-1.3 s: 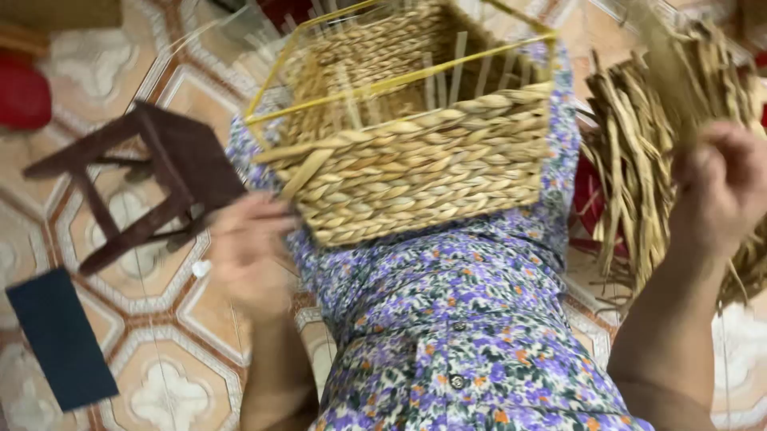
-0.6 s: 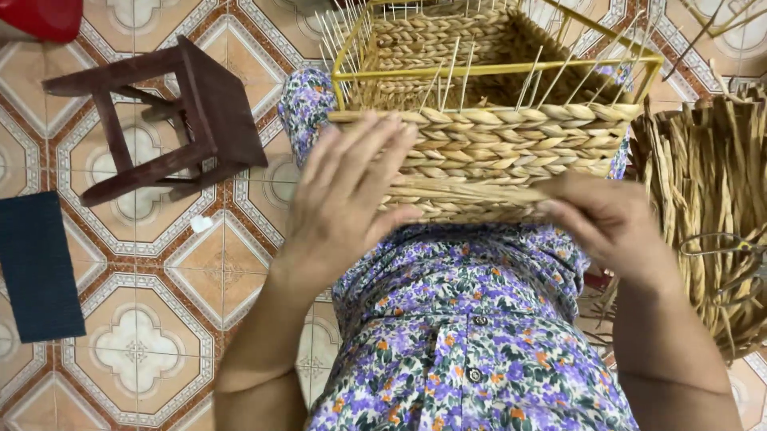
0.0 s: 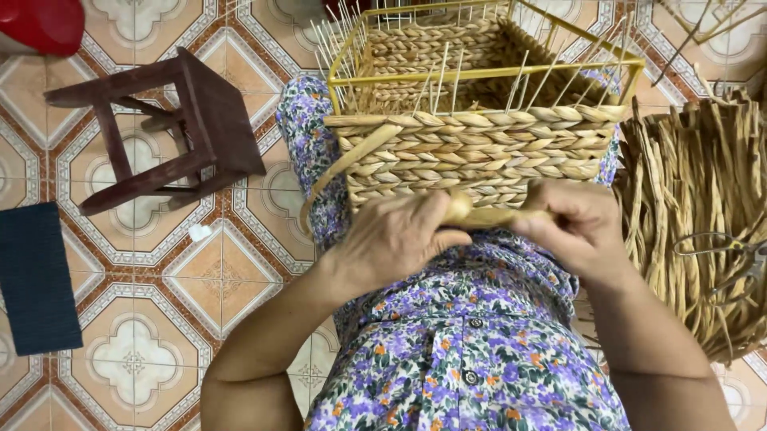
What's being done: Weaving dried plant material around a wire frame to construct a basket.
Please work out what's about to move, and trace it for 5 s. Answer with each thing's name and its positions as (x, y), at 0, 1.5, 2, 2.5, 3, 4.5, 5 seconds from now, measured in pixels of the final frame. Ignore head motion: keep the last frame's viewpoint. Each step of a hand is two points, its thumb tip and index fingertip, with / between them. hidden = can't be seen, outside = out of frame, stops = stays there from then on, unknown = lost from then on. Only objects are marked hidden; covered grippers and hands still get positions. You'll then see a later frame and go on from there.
long dried plant strand: (485, 218) (138, 243) (257, 180) (253, 167) (263, 154) (239, 155) (348, 122)
left hand: (467, 229)/(449, 207) (280, 184)/(284, 166) (378, 132)/(378, 119) (393, 136)/(383, 119) (381, 154)/(373, 120) (321, 132)/(316, 131) (343, 148)/(338, 118)
right hand: (515, 221)/(532, 236) (460, 148)/(449, 147) (399, 120)/(404, 116) (408, 158)/(420, 157) (393, 100)/(398, 104) (362, 114)/(368, 115) (374, 104)/(377, 100)

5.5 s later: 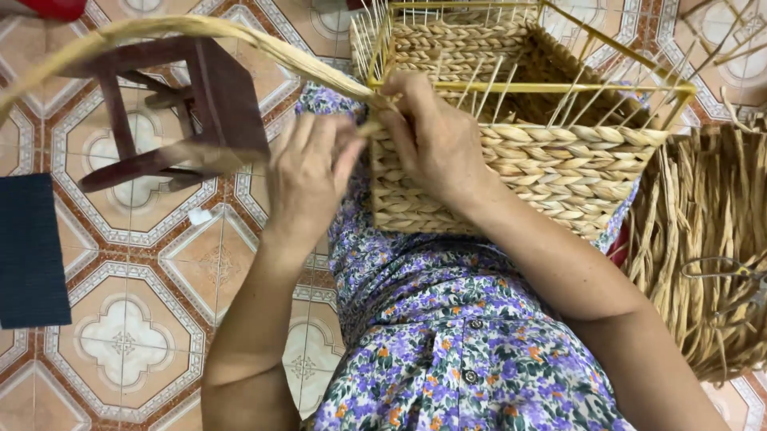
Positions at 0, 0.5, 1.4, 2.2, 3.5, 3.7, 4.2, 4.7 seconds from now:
woven basket with yellow wire frame: (509, 120) (512, 116) (504, 121) (467, 134) (534, 115) (530, 119) (535, 121) (527, 125)
long dried plant strand: (210, 28) (328, 41) (391, 216) (428, 109) (332, 105) stops
silver-bladed scissors: (739, 281) (739, 281) (739, 281) (760, 305) (713, 258) (703, 248) (588, 220) (612, 223)
left hand: (366, 146)/(346, 133) (365, 106)/(371, 91) (341, 101)/(335, 90) (293, 87)/(306, 92) (363, 153)/(363, 153) (545, 190)/(555, 162) (561, 187)/(553, 176) (549, 168)/(546, 158)
right hand: (385, 109)/(389, 90) (416, 147)/(388, 92) (432, 178)/(417, 138) (734, 317)/(757, 322) outside (679, 244)/(711, 237) (587, 255)/(604, 213) (603, 259)/(612, 224)

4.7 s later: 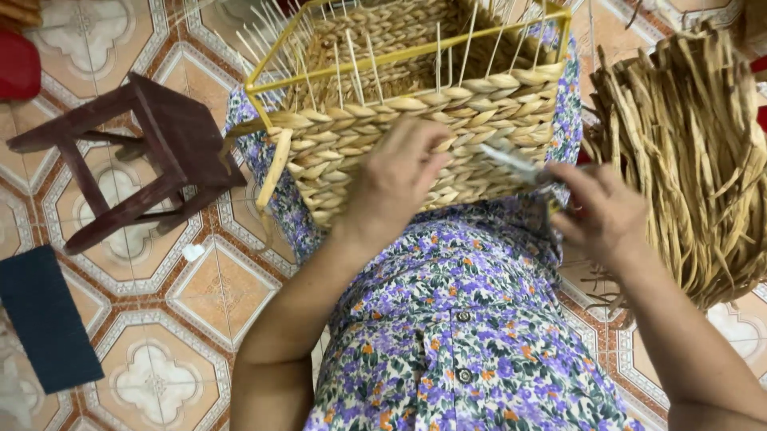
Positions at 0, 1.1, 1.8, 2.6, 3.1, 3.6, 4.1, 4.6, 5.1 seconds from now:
woven basket with yellow wire frame: (410, 105) (404, 102) (398, 108) (399, 105) (400, 102) (399, 101) (396, 103) (391, 97) (404, 97)
silver-bladed scissors: (542, 177) (509, 150) (413, 130) (446, 128) (509, 120) (491, 124) (489, 125) (525, 129) (508, 108)
left hand: (442, 144)/(437, 133) (376, 142)/(377, 136) (320, 44)/(320, 48) (367, 52)/(361, 65) (351, 109)/(327, 98) (323, 87)/(316, 82) (319, 84)/(312, 82) (351, 80)/(345, 70) (447, 56)/(433, 53)
right hand: (550, 213)/(544, 178) (535, 191)/(525, 129) (466, 168)/(436, 107) (496, 168)/(474, 117) (520, 170)/(528, 112) (504, 170)/(509, 113) (502, 169)/(504, 114) (555, 175)/(544, 111) (545, 151)/(527, 90)

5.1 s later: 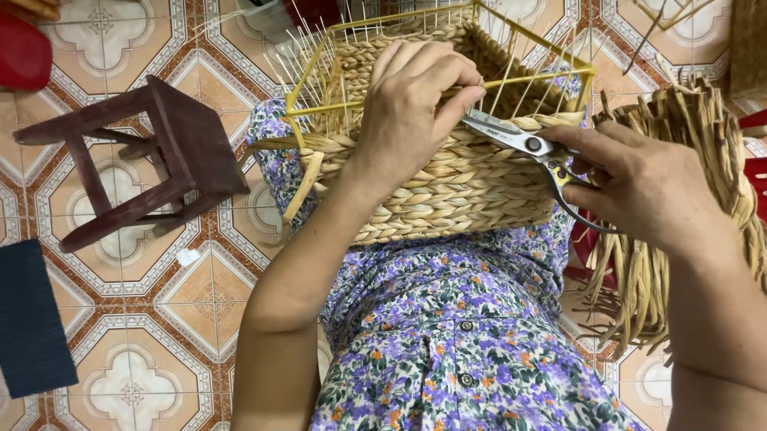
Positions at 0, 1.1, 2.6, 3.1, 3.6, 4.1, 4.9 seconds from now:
woven basket with yellow wire frame: (437, 126) (437, 126) (431, 130) (434, 129) (433, 129) (444, 127) (446, 113)
silver-bladed scissors: (535, 145) (570, 151) (686, 198) stops
left hand: (481, 92)/(468, 88) (515, 85)/(503, 80) (392, 129)/(374, 134) (384, 125)/(372, 123) (378, 131)/(370, 118) (450, 139)/(467, 112) (463, 112)/(456, 116)
right hand: (562, 186)/(551, 130) (587, 198)/(594, 137) (547, 180)/(550, 153) (424, 189)/(409, 137) (425, 189)/(416, 135) (480, 187)/(473, 138) (628, 157)/(635, 135)

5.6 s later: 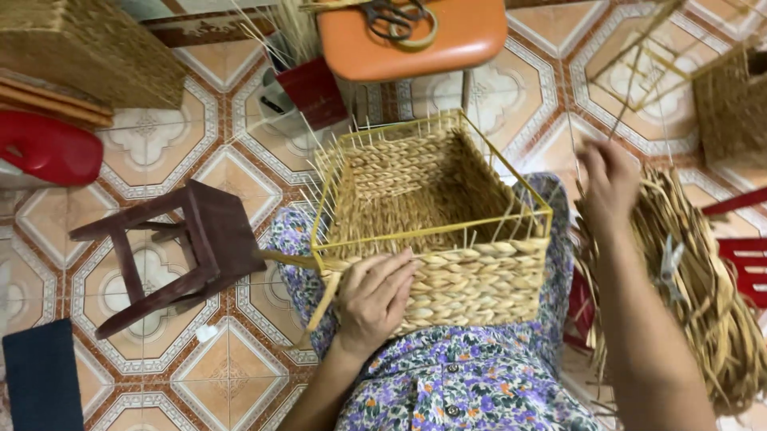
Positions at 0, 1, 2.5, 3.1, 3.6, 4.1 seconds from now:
woven basket with yellow wire frame: (429, 227) (419, 185) (418, 222) (423, 226) (419, 230) (418, 223)
pale flat dried plant strand: hidden (385, 13) (416, 280) (482, 235) hidden hidden
left hand: (414, 279)/(412, 266) (405, 230)/(406, 218) (390, 272)/(390, 266) (359, 250)/(362, 239) (348, 253)/(351, 241) (363, 243)/(362, 230)
right hand: (591, 149)/(587, 143) (441, 37)/(452, 12) (433, 300)/(428, 284) (493, 243)/(485, 242) unknown

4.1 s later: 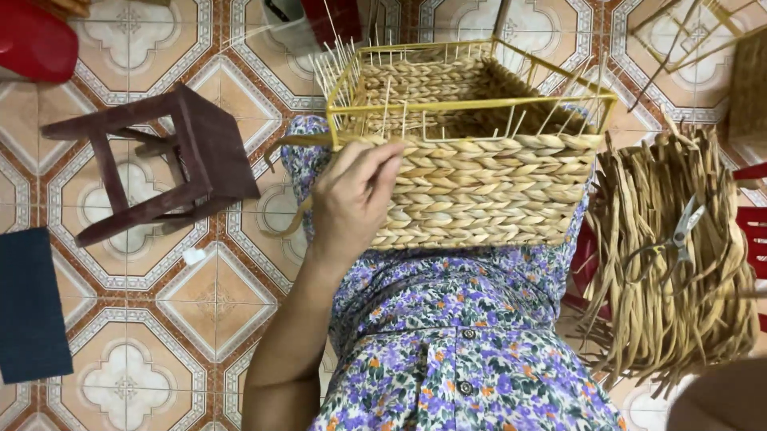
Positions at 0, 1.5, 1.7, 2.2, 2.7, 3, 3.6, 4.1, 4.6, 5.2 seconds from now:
woven basket with yellow wire frame: (465, 141) (467, 143) (465, 142) (466, 140) (463, 141) (463, 143) (461, 157) (465, 144) stops
pale flat dried plant strand: hidden (454, 135) (461, 139) (513, 143) (491, 217) (531, 173) (549, 61) (613, 88) (449, 200) (504, 92)
left hand: (397, 160)/(398, 142) (398, 140)/(392, 146) (396, 138)/(384, 142) (426, 137)/(426, 121) (431, 129)/(424, 124) (427, 142)/(431, 134) (432, 167)/(430, 155) (429, 159)/(433, 146) (430, 157)/(433, 144) (439, 155)/(435, 146)
right hand: (700, 239)/(691, 237) (470, 147)/(481, 145) (482, 153)/(484, 146) (597, 169)/(606, 149) (568, 329)/(551, 319) (667, 245)/(654, 238) outside (760, 24)/(728, 17) (462, 148)/(471, 139) (542, 45)/(533, 22)

